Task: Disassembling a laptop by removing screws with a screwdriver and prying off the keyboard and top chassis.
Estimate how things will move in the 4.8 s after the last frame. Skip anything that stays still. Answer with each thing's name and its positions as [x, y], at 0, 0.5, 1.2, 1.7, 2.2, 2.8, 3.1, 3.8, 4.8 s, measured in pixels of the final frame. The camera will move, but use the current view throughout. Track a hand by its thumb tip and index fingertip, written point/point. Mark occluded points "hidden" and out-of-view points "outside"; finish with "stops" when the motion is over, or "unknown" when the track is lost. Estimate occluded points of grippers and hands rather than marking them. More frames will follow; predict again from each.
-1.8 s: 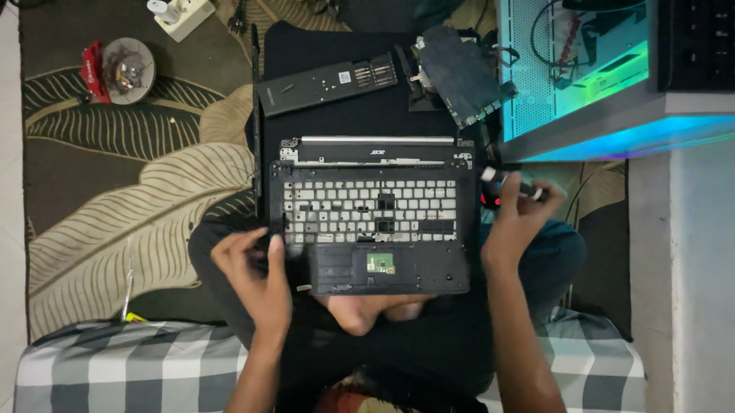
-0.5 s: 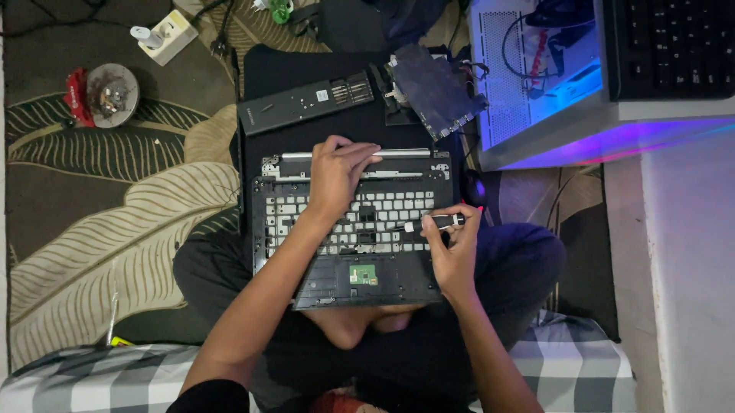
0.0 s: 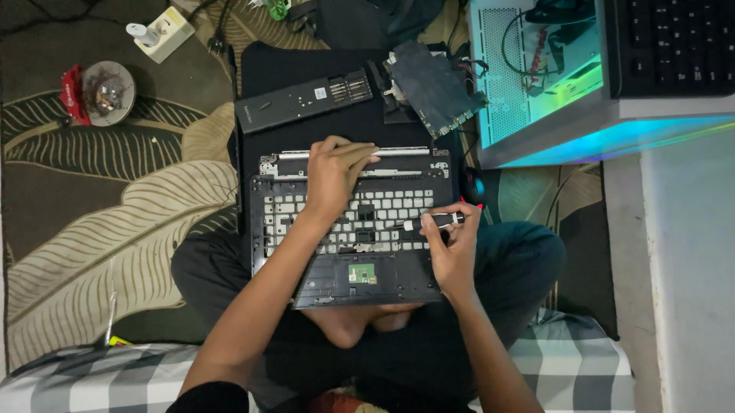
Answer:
black and white precision screwdriver: [436, 221] [436, 221] [441, 219] [455, 218] [432, 269] [463, 242] [465, 246] [463, 245] [448, 240]
long silver hinge cover strip: [354, 153] [355, 143] [405, 223] [377, 272] [373, 263] [396, 296] [395, 299] [396, 293] [384, 300]
left hand: [375, 155]/[379, 148] [378, 147]/[382, 144] [395, 244]/[413, 207] [373, 278]/[393, 233] [370, 279]/[382, 244] [391, 304]/[398, 292] [393, 306]/[398, 298] [390, 301]/[400, 292] [386, 290]/[397, 287]
right hand: [426, 217]/[447, 208] [427, 217]/[444, 210] [427, 218]/[447, 208] [463, 215]/[483, 201] [443, 246]/[418, 226] [423, 271]/[429, 258] [424, 276]/[427, 263] [424, 276]/[430, 259] [412, 268]/[415, 266]

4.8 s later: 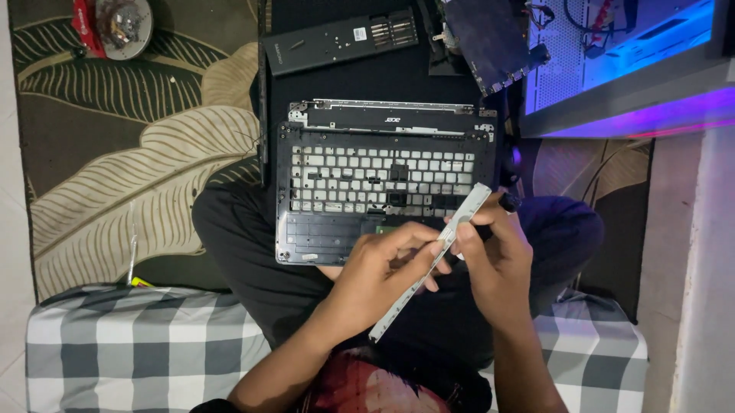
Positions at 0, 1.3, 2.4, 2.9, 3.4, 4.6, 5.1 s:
black and white precision screwdriver: [506, 203] [502, 202] [489, 206] [482, 212] [480, 213] [461, 257] [511, 237]
long silver hinge cover strip: [432, 260] [434, 247] [427, 261] [431, 264] [430, 264] [374, 227] [389, 235]
left hand: [436, 251]/[447, 248] [436, 255]/[447, 242] [432, 246]/[443, 246] [429, 244]/[436, 256] [431, 251]/[439, 257] [348, 213]/[358, 198] [314, 218]/[333, 224]
right hand: [462, 230]/[464, 229] [459, 222]/[457, 223] [449, 232]/[442, 235] [440, 231]/[440, 236] [440, 238]/[441, 236] [437, 265]/[423, 262] [491, 243]/[479, 244]

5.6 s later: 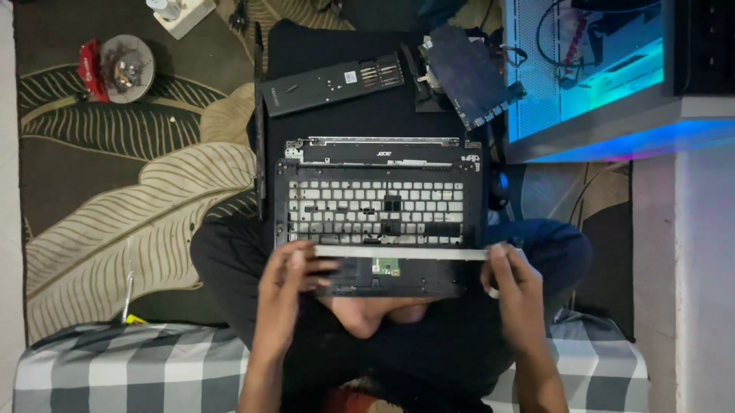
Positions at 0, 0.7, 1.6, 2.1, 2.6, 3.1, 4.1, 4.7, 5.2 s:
black and white precision screwdriver: [494, 281] [436, 194] [439, 151] [329, 149] [440, 153] [511, 238] [348, 282] [362, 274] [396, 236]
long silver hinge cover strip: [401, 252] [377, 239] [377, 239] [377, 239] [377, 239] [377, 239] [380, 239] [448, 206] [423, 195]
left hand: [299, 257]/[310, 244] [239, 220]/[245, 226] [250, 214]/[251, 230] [252, 212]/[252, 227] [253, 211]/[255, 229] [250, 218]/[248, 230] [333, 309]/[346, 299] [340, 293]/[349, 273] [383, 238]/[383, 227]
right hand: [498, 255]/[480, 264] [398, 211]/[396, 176] [417, 176]/[418, 149] [316, 177]/[319, 155] [419, 174]/[420, 150] [480, 243]/[476, 232] [391, 250]/[392, 225] [479, 226]/[483, 215] [437, 228]/[446, 198]

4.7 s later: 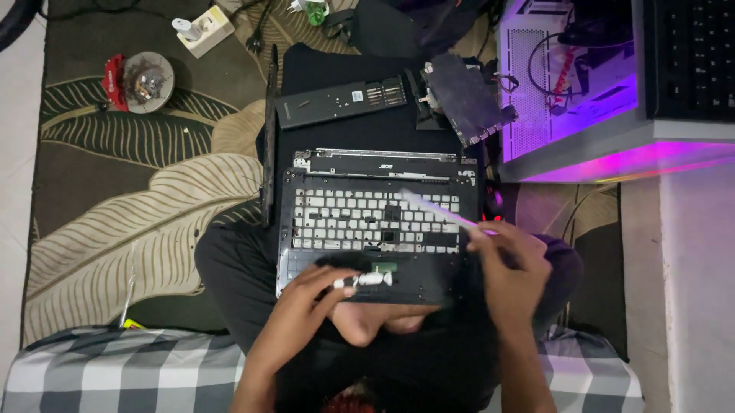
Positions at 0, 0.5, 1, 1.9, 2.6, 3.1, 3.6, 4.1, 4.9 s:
black and white precision screwdriver: [367, 279] [401, 243] [395, 233] stops
long silver hinge cover strip: [450, 216] [427, 204] [376, 154] [379, 153] [379, 152] [382, 150] [383, 152] [384, 150] [388, 149]
left hand: [346, 296]/[355, 277] [388, 244]/[389, 234] [389, 240]/[386, 230] [388, 240]/[388, 230] [388, 241]/[387, 230] [388, 240]/[389, 224] [379, 228]/[378, 209] [354, 151]/[357, 143] [352, 150]/[349, 150]
right hand: [479, 235]/[483, 224] [441, 234]/[449, 207] [367, 160]/[365, 150] [365, 154]/[366, 152] [365, 153]/[366, 150] [371, 150]/[369, 146] [369, 155]/[371, 152] [441, 151]/[442, 145] [444, 152]/[448, 152]

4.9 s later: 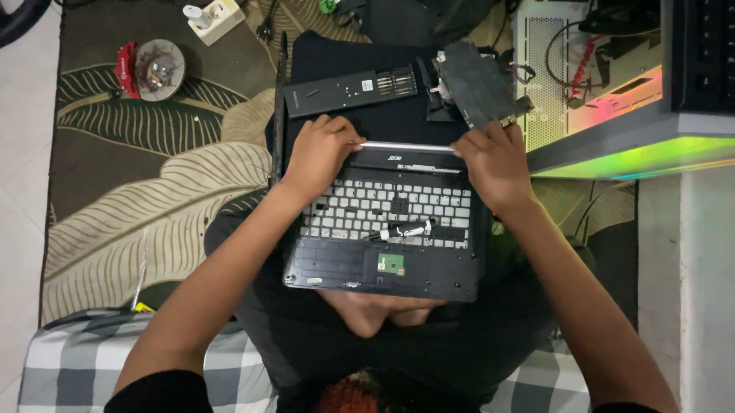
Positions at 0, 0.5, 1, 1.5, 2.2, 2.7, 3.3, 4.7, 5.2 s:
black and white precision screwdriver: [404, 229] [404, 229] [404, 229] [404, 229] [404, 229] [404, 229] [404, 229] [397, 130] [404, 136]
black laptop top chassis with keyboard grid: [387, 227] [387, 227] [387, 227] [387, 227] [387, 227] [387, 227] [387, 227] [375, 277] [310, 286]
left hand: [361, 146]/[358, 146] [361, 145]/[358, 144] [364, 145]/[358, 145] [344, 146]/[338, 145] [339, 143]/[343, 121] [443, 154]/[443, 147] [411, 152]/[420, 142] [273, 334]/[289, 335] [222, 331]/[240, 326]
right hand: [456, 150]/[460, 150] [445, 140]/[459, 155] [428, 150]/[459, 154] [443, 153]/[464, 154] [457, 134]/[462, 131] [472, 150]/[479, 144] [484, 185]/[486, 176] [398, 137]/[399, 118] [498, 284]/[495, 291]

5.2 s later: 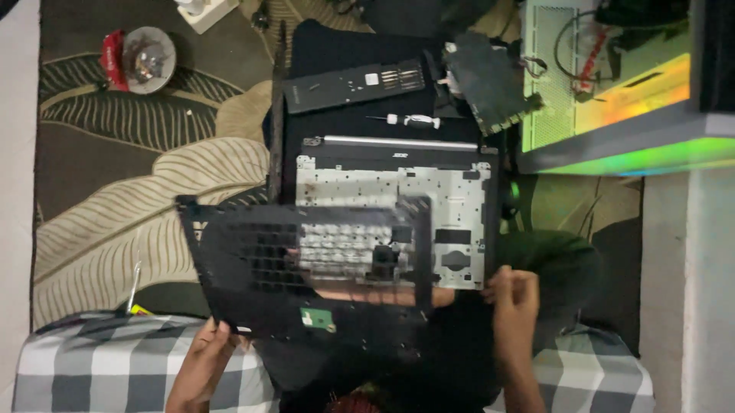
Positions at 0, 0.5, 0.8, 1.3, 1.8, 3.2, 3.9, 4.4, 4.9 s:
black laptop top chassis with keyboard grid: [312, 276] [258, 246] [249, 239] [313, 241] [393, 197] [403, 199] [406, 198] [409, 183] [409, 183]
silver metal keyboard backing plate: [393, 224] [407, 246] [414, 261] [565, 320] [404, 271] [404, 256] [404, 255] [408, 238] [408, 238]
left hand: [226, 324]/[243, 318] [202, 325]/[217, 310] [206, 324]/[220, 305] [239, 318]/[250, 322] [316, 321]/[323, 298] [312, 299]/[319, 294] [310, 296]/[318, 296] [293, 277]/[292, 283] [378, 227]/[349, 181]
right hand: [504, 274]/[501, 280] [487, 301]/[478, 294] [488, 313]/[470, 309] [602, 362]/[595, 350] [490, 309]/[474, 303] [493, 311]/[490, 297] [489, 309]/[493, 303] [493, 280]/[511, 264] [467, 209]/[484, 177]

